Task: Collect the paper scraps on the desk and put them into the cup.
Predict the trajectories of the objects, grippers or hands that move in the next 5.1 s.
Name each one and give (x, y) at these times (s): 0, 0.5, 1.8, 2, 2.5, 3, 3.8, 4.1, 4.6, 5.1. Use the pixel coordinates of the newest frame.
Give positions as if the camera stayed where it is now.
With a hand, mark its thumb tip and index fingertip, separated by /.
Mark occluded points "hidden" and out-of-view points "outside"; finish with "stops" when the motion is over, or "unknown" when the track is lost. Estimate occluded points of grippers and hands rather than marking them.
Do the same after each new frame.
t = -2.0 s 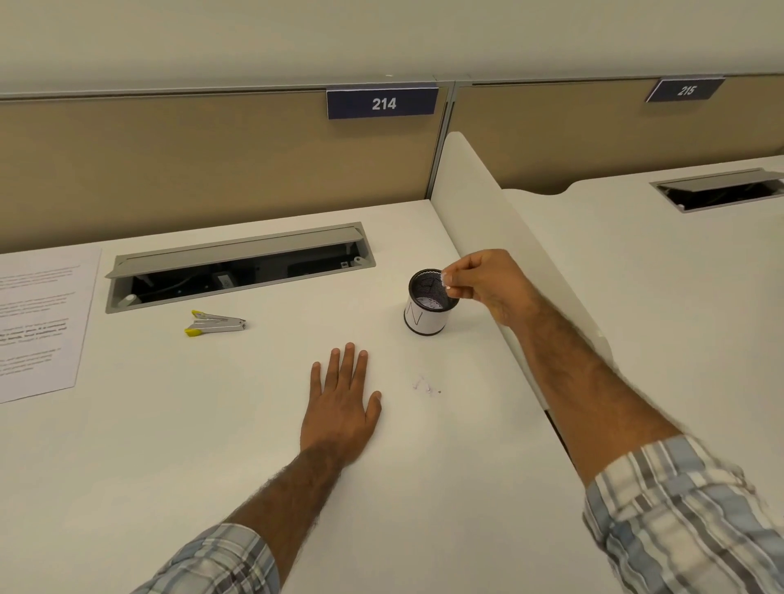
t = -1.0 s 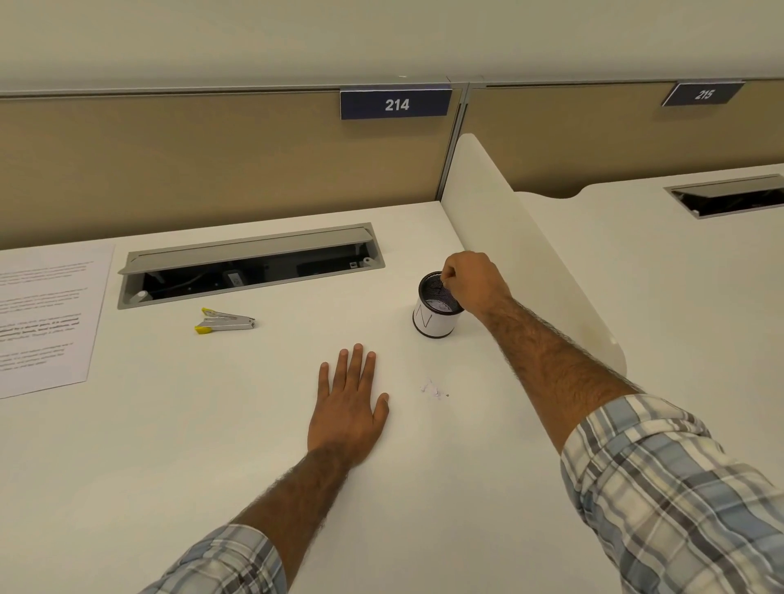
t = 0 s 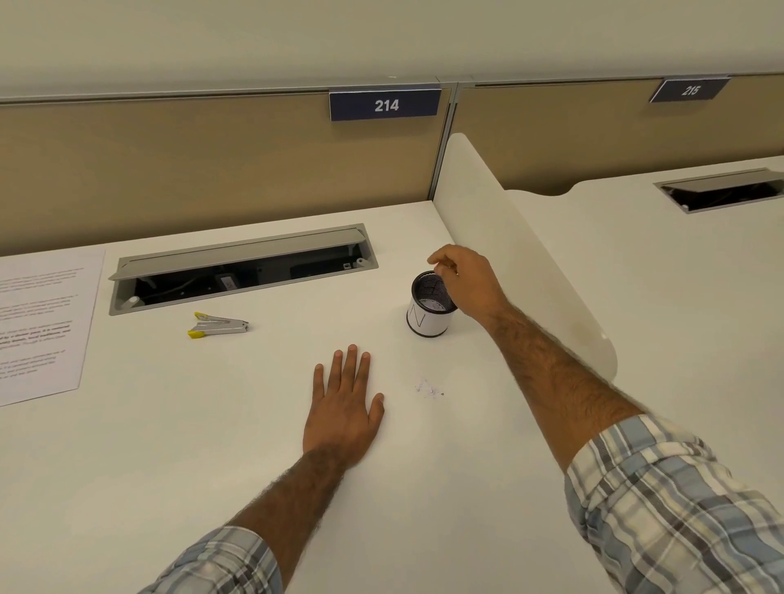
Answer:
small white paper scraps: (429, 388) (429, 388) (429, 388) (420, 386) hidden hidden hidden (436, 370) (442, 286) (440, 288)
right hand: (448, 269)/(435, 265) (456, 392)/(456, 378) (406, 433)/(441, 392) (397, 420)/(431, 378) (432, 386)/(422, 388) (426, 390)/(419, 390) (425, 401)/(418, 393) (440, 369)/(435, 363) (452, 281)/(442, 280) (451, 282)/(438, 284)

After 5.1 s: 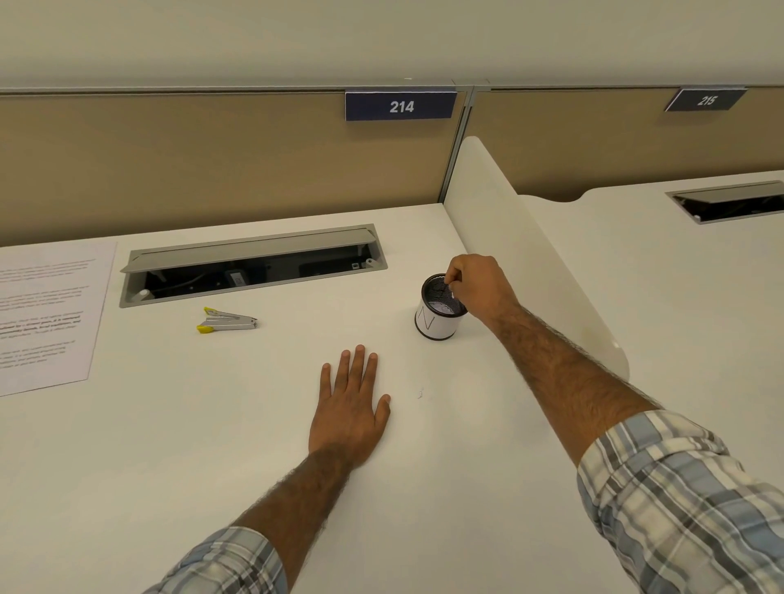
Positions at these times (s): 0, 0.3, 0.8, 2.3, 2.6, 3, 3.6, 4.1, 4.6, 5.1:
small white paper scraps: hidden hidden hidden (422, 395) (422, 395) (422, 395) hidden hidden hidden (425, 369)
right hand: (461, 285)/(448, 287) (453, 290)/(450, 287) (460, 286)/(448, 281) (447, 406)/(469, 369) (415, 430)/(431, 383) (403, 440)/(440, 400) (436, 408)/(423, 383) (400, 423)/(418, 387) (400, 426)/(417, 386) (439, 390)/(422, 375)

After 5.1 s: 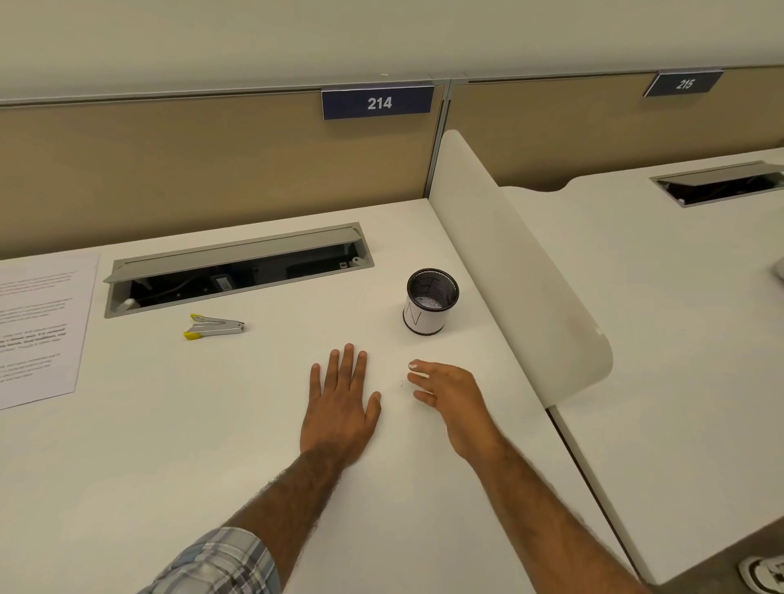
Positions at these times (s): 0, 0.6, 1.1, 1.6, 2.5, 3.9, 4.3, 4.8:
small white paper scraps: (413, 364) (439, 275) hidden hidden hidden hidden hidden hidden
small white paper scraps: hidden (402, 387) (402, 387) (402, 387) hidden (414, 337) (436, 281) hidden
right hand: (427, 384)/(410, 370) (448, 278)/(445, 290) (430, 271)/(439, 273) (404, 435)/(430, 390) (386, 416)/(407, 373) (437, 333)/(405, 339) (445, 281)/(438, 291) (444, 274)/(438, 276)

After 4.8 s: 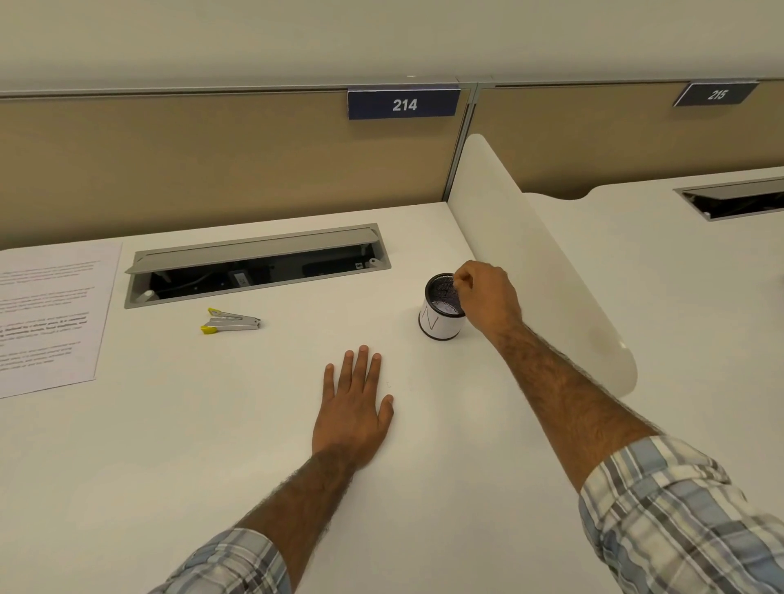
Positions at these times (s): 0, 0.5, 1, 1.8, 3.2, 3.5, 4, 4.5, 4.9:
right hand: (464, 280)/(457, 281) (419, 410)/(409, 373) (392, 418)/(394, 377) (466, 352)/(440, 347) (408, 408)/(420, 371) (400, 405)/(417, 372) (444, 378)/(430, 366) (452, 332)/(447, 334) (474, 288)/(467, 298)

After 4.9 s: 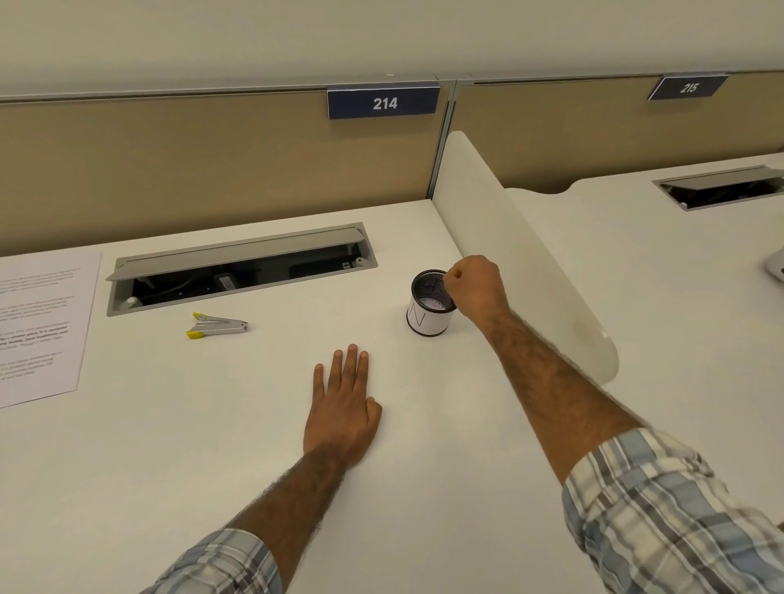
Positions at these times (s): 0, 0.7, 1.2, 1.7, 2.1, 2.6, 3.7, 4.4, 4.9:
right hand: (459, 283)/(453, 293) (418, 369)/(416, 347) (394, 408)/(402, 371) (423, 398)/(444, 363) (407, 412)/(429, 375) (406, 412)/(426, 375) (463, 347)/(434, 350) (463, 275)/(448, 278) (462, 278)/(445, 282)

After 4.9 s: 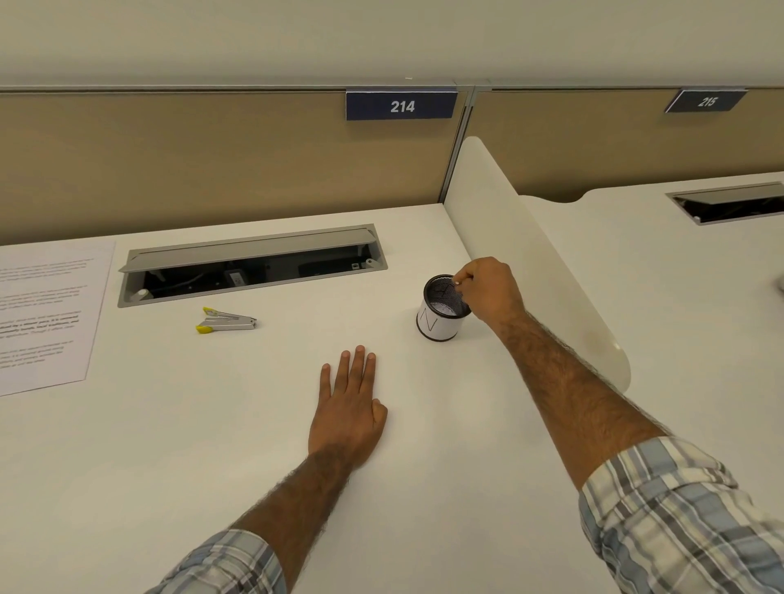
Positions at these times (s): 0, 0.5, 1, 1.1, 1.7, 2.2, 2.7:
tiny white paper scrap: hidden hidden hidden hidden hidden (469, 334) (463, 279)
right hand: (474, 284)/(456, 287) (455, 281)/(462, 285) (424, 411)/(444, 376) (413, 420)/(436, 379) (418, 396)/(431, 370) (489, 330)/(468, 329) (475, 285)/(462, 282)

